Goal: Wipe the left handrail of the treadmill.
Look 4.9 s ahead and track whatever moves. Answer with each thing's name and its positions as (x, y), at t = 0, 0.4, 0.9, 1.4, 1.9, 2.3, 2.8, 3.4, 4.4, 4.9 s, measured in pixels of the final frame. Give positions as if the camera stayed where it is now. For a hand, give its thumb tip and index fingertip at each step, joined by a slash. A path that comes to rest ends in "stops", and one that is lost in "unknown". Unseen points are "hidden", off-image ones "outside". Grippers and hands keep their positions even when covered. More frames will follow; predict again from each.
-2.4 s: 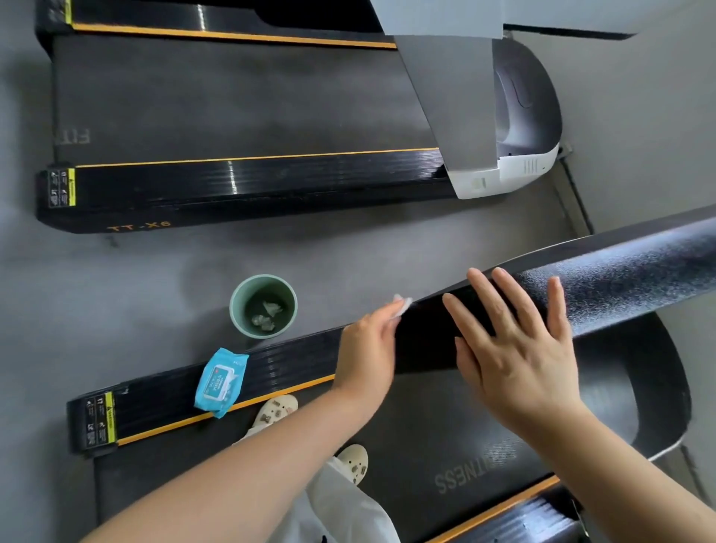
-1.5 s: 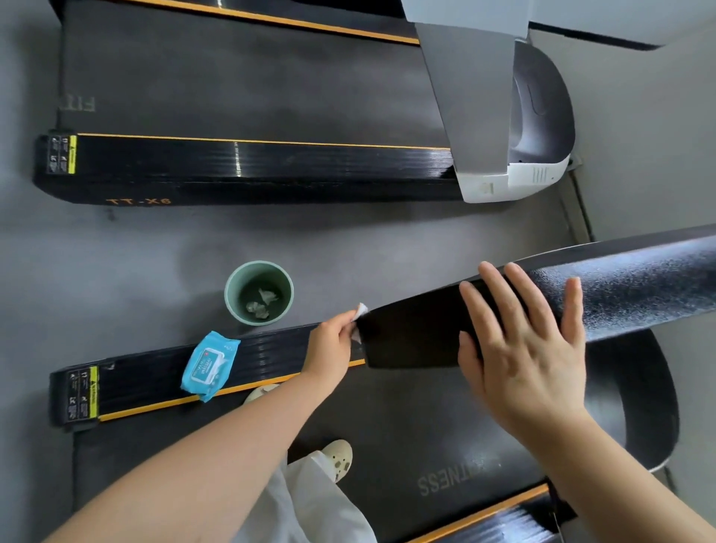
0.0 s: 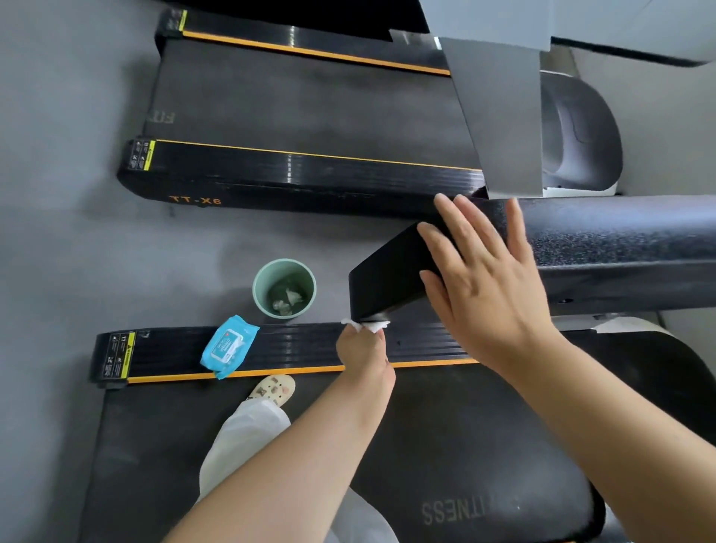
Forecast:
white wet wipe: (367, 326) (421, 305) (494, 253) (547, 181) (459, 221) (425, 245) (372, 279) (392, 267) (468, 240) (485, 239)
left hand: (365, 324)/(368, 317) (425, 309)/(435, 300) (434, 300)/(492, 246) (528, 172)/(585, 161) (392, 232)/(464, 208) (384, 245)/(427, 239) (360, 278)/(381, 279) (372, 263)/(398, 267) (430, 239)/(476, 235) (450, 240)/(492, 233)
right hand: (431, 259)/(437, 219) (527, 274)/(530, 241) (570, 265)/(555, 241) (621, 246)/(608, 236) (530, 222)/(532, 212) (518, 194)/(515, 197) (492, 183)/(489, 212) (520, 177)/(530, 172) (576, 159)/(571, 166) (574, 178)/(571, 165)

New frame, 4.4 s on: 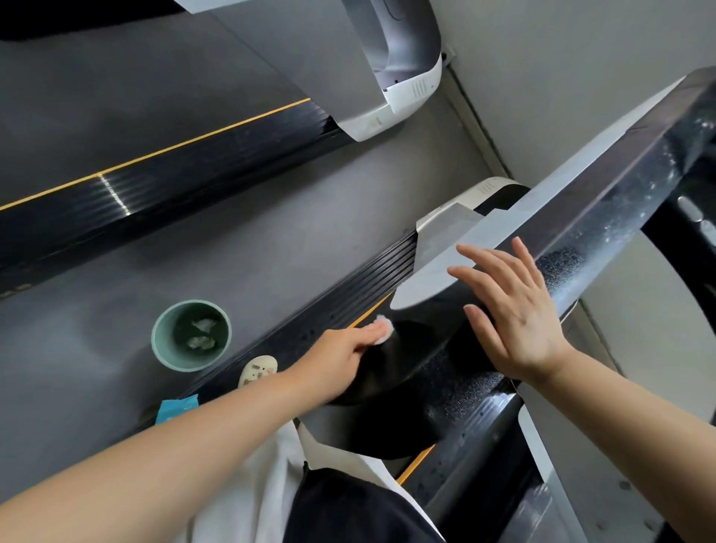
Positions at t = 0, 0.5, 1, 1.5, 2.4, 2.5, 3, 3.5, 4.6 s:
white wet wipe: (383, 329) (397, 324) (334, 347) (345, 334) (400, 300) (373, 312) (314, 362) (404, 304) (528, 249)
left hand: (349, 347)/(386, 318) (368, 340)/(399, 312) (324, 353)/(341, 340) (336, 342)/(349, 340) (384, 312)/(397, 294) (374, 316)/(379, 310) (309, 339)/(324, 354) (397, 287)/(409, 298) (521, 256)/(526, 242)
right hand: (463, 290)/(453, 265) (463, 293)/(452, 264) (464, 295)/(451, 266) (466, 295)/(452, 267) (469, 296)/(454, 264) (469, 297)/(455, 264) (470, 297)/(454, 264) (474, 293)/(463, 259) (578, 272)/(564, 247)

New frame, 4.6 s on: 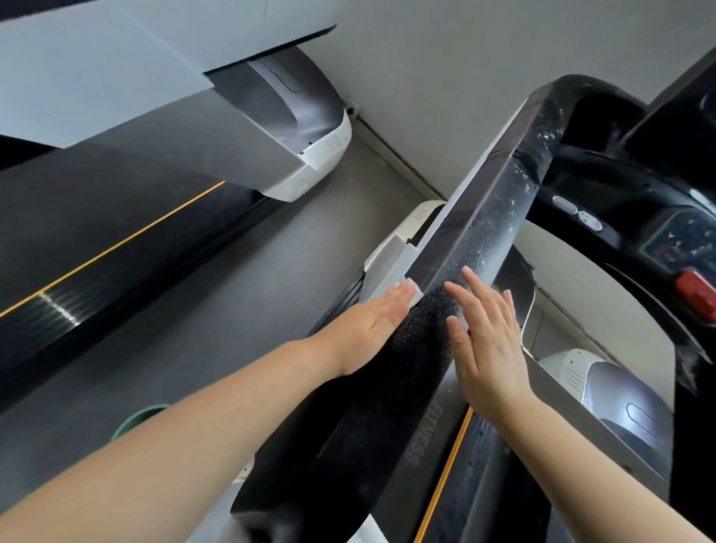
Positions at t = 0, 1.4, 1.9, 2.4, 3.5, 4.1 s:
white wet wipe: (413, 292) hidden hidden (346, 334) (340, 343) (318, 361)
right hand: (449, 308)/(442, 283) (471, 244)/(444, 223) (423, 264)/(402, 259) (408, 281)/(398, 286) stops

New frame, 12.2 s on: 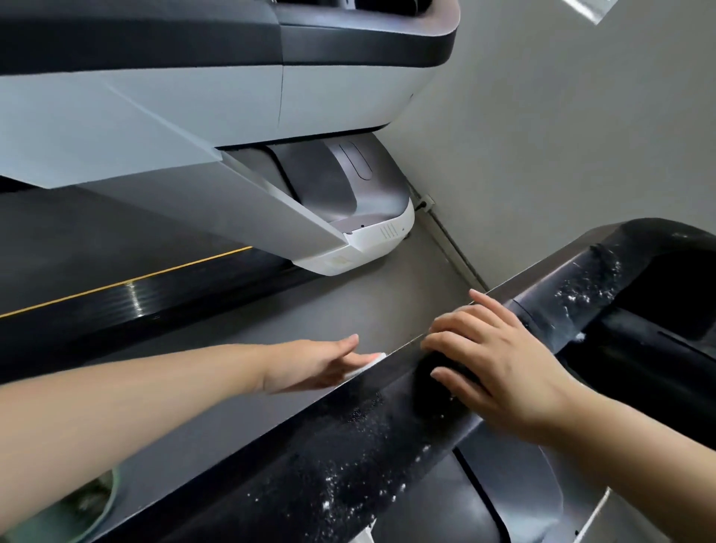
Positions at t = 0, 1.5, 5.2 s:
white wet wipe: (367, 364) (431, 335) (478, 304)
left hand: (368, 343)/(376, 376) (416, 308)/(424, 322) (472, 280)/(484, 297)
right hand: (426, 356)/(423, 345) (486, 303)/(461, 304) (523, 275)/(502, 281)

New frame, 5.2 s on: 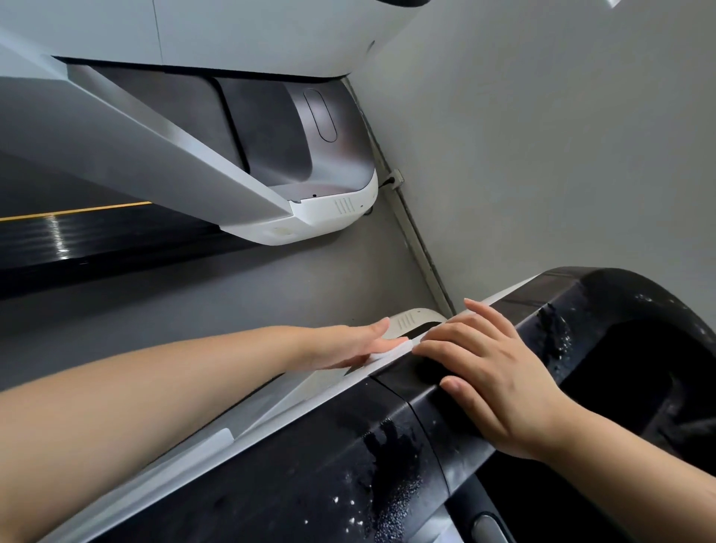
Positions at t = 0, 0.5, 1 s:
white wet wipe: (390, 352) (359, 368) (411, 337)
left hand: (387, 321)/(402, 339) (360, 341)/(374, 364) (416, 310)/(428, 325)
right hand: (435, 361)/(413, 346) (483, 315)/(471, 312) (481, 317)/(467, 313)

